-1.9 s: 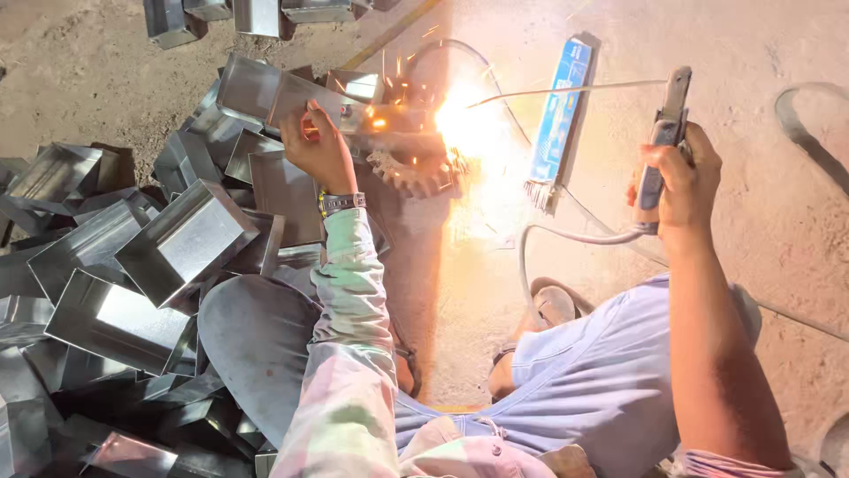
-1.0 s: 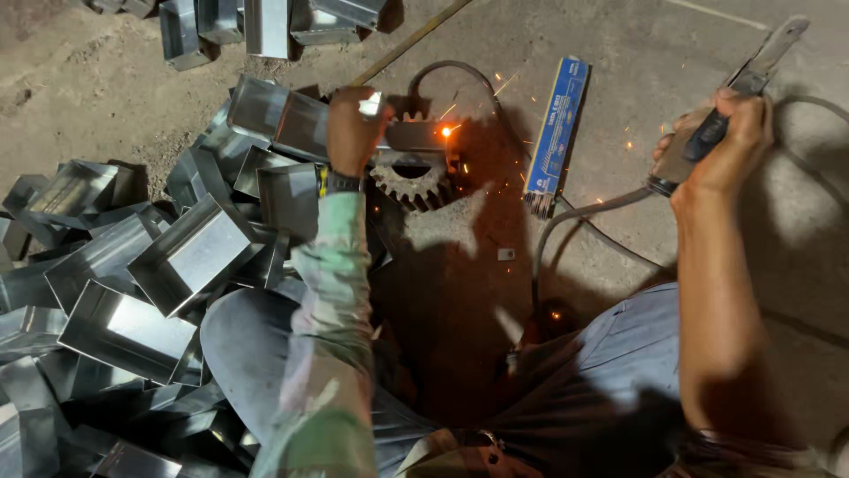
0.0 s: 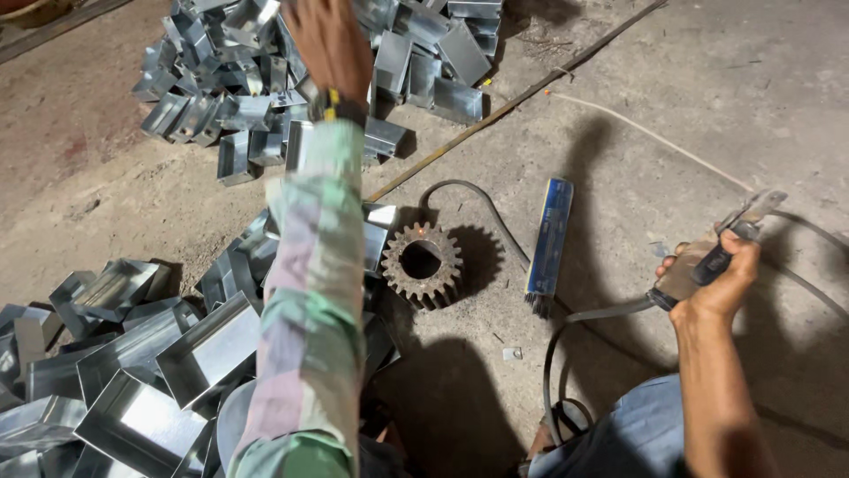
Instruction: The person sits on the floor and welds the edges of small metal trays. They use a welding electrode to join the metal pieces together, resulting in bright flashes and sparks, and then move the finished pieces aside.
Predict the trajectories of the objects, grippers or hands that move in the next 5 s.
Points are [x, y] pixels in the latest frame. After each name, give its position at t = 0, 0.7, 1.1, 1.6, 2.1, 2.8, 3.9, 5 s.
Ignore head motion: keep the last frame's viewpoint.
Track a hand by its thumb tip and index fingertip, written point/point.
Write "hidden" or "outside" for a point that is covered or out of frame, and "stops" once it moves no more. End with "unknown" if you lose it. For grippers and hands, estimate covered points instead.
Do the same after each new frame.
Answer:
welding electrode holder with rod: [714, 255] [674, 251] [670, 247] [662, 261] [659, 249] [650, 249] [639, 241] [645, 240]
small metal tray: [338, 218] [338, 218] [338, 218] [355, 232] [353, 234] [413, 218] [411, 209] [411, 209]
left hand: [336, 21]/outside [366, 236]/[360, 227] [357, 245]/[352, 241] [363, 235]/[364, 237] [361, 216]/[360, 216] [405, 214]/[402, 216] [347, 266]/[337, 267] [358, 256]/[356, 259]
right hand: [733, 238]/[716, 231] [683, 236]/[665, 233] [676, 235]/[661, 228] [661, 244]/[661, 240] [657, 238]/[657, 234] [644, 237]/[647, 238] [625, 236]/[632, 234] [637, 232]/[637, 231]

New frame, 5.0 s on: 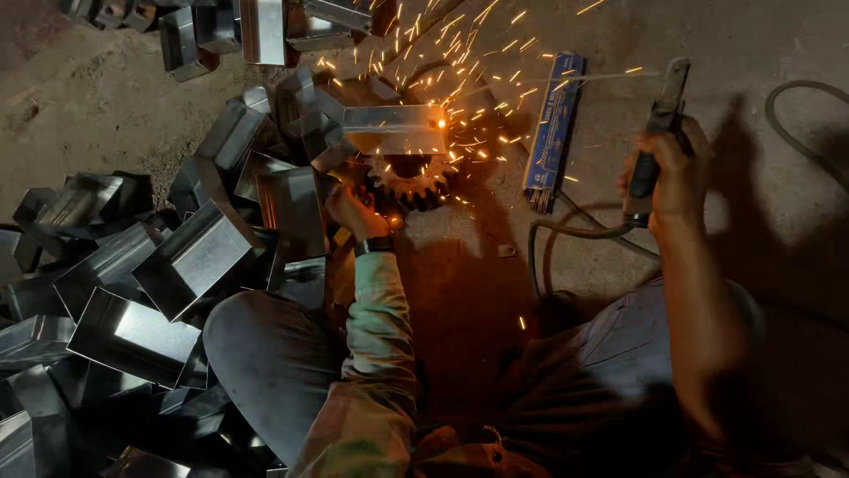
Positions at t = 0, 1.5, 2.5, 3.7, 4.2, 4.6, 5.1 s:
welding electrode holder with rod: [655, 143] [674, 144] [643, 146] [637, 141] stops
left hand: [344, 183]/[342, 186] [380, 105]/[372, 100] [306, 135]/[307, 135] [313, 132]/[308, 132] [328, 125]/[329, 124] [318, 127]/[318, 126] [319, 132]/[314, 125]
right hand: [647, 134]/[648, 134] [669, 133]/[668, 136] [630, 142]/[639, 140] [626, 140]/[633, 136] [625, 136]/[632, 136] [623, 133]/[630, 133] [631, 137]/[632, 123]

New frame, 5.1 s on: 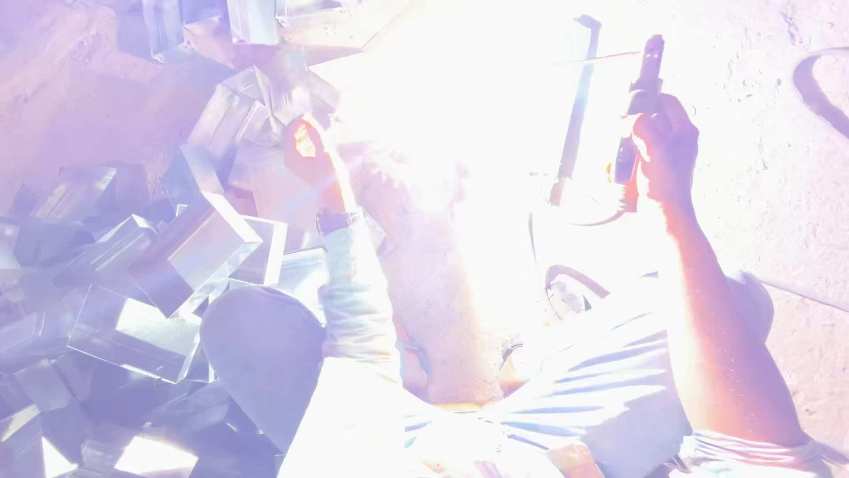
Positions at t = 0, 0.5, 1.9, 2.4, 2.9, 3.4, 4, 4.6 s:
welding electrode holder with rod: [639, 119] [639, 121] [631, 125] [640, 122] [635, 126] [633, 125] [667, 122] [641, 128]
left hand: [309, 123]/[304, 115] [305, 119]/[307, 117] [305, 121]/[308, 119] [305, 122]/[307, 121] [307, 121]/[310, 119] [310, 119]/[309, 123] [395, 137]/[379, 90] [314, 114]/[309, 81]
right hand: [630, 117]/[631, 102] [625, 114]/[631, 116] [617, 122]/[624, 118] [627, 114]/[638, 113] [622, 121]/[627, 120] [618, 123]/[627, 120] [658, 116]/[659, 115] [626, 124]/[633, 122]

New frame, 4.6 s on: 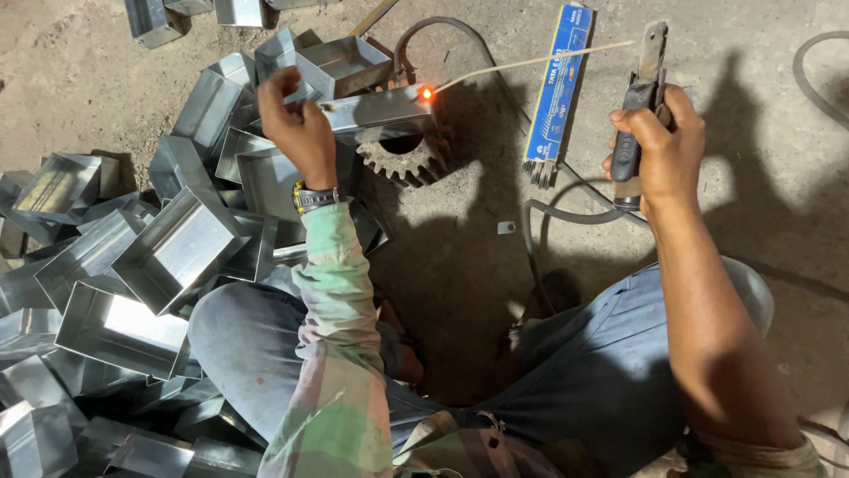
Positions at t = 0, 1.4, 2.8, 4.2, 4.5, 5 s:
welding electrode holder with rod: [639, 117] [559, 154] [625, 116] [645, 110] [632, 113] [669, 99]
left hand: [303, 108]/[296, 74] [371, 145]/[379, 121] [287, 125]/[280, 97] [356, 105]/[357, 71] [304, 107]/[298, 77] [292, 104]/[282, 71]
right hand: [624, 113]/[631, 110] [549, 185]/[577, 119] [609, 125]/[621, 99] [631, 115]/[640, 96] [612, 120]/[627, 91] [650, 115]/[660, 90]

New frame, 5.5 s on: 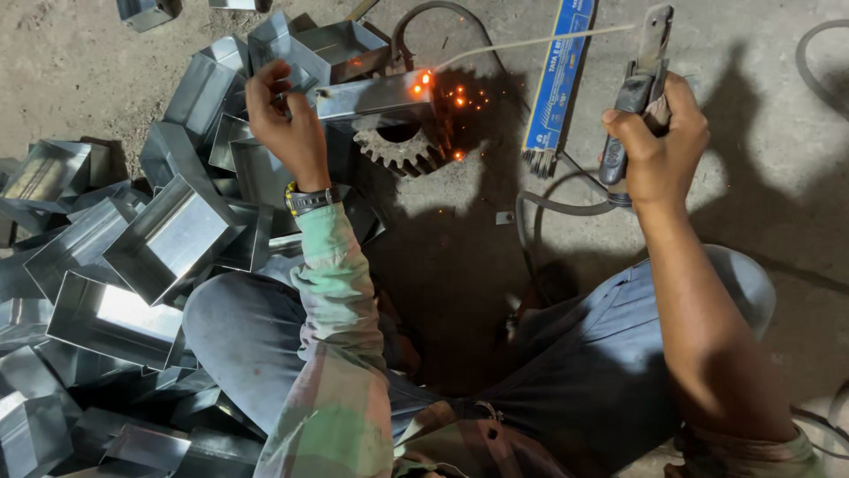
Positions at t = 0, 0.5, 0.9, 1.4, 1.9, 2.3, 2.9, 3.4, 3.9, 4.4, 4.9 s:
welding electrode holder with rod: [634, 106] [632, 108] [629, 106] [636, 105] [627, 108] [629, 106] [668, 98] [654, 107] [648, 108] [640, 117] [634, 113]
small metal tray: [374, 101] [374, 101] [374, 101] [374, 101] [374, 101] [374, 101] [380, 99] [384, 125] [377, 92] stops
left hand: [286, 94]/[286, 66] [286, 106]/[282, 76] [285, 105]/[277, 75] [282, 105]/[277, 82] [283, 108]/[283, 80] [287, 104]/[279, 78] [383, 121]/[368, 65] [405, 161]/[404, 150] [371, 86]/[376, 89] [324, 116]/[333, 125] [306, 145]/[304, 146]
right hand: [617, 118]/[632, 89] [614, 117]/[628, 90] [611, 115]/[627, 90] [616, 112]/[633, 98] [607, 120]/[624, 88] [609, 117]/[623, 98] [654, 109]/[663, 93] [636, 111]/[647, 101] [631, 110]/[640, 101] [624, 122]/[633, 107] [619, 124]/[628, 101]

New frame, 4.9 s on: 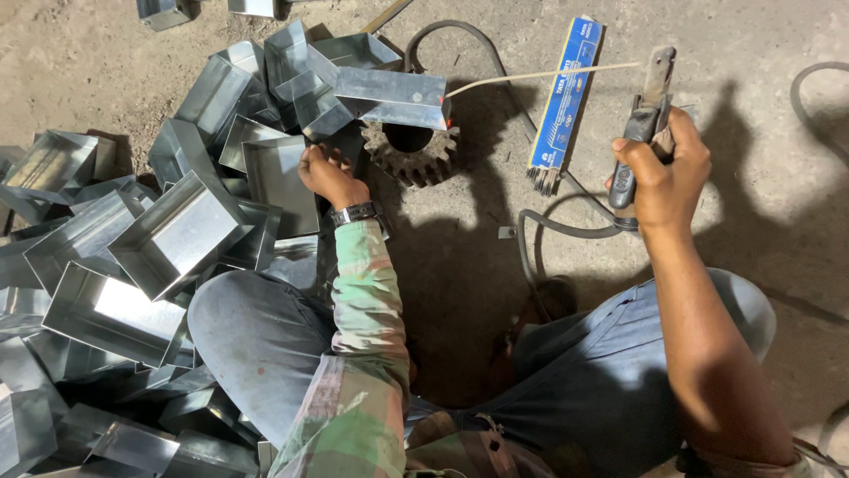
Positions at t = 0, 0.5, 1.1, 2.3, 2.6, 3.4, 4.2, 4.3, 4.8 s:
welding electrode holder with rod: [642, 135] [637, 136] [643, 135] [668, 129] [670, 130] [642, 135] [634, 134] stops
small metal tray: [390, 98] [390, 98] [390, 98] [388, 100] [406, 103] [399, 121] [399, 121] [399, 121] hidden
left hand: [314, 149]/[312, 150] [315, 149]/[311, 148] [312, 147]/[311, 146] [370, 91]/[358, 87] [398, 87]/[385, 86] [347, 84]/[344, 83] [309, 97]/[305, 96] stops
right hand: [627, 145]/[636, 124] [621, 143]/[631, 126] [625, 140]/[633, 129] [652, 130]/[660, 125] [652, 132]/[661, 129] [625, 138]/[632, 129] [617, 142]/[627, 126] [616, 140]/[627, 127] [626, 146]/[633, 119]

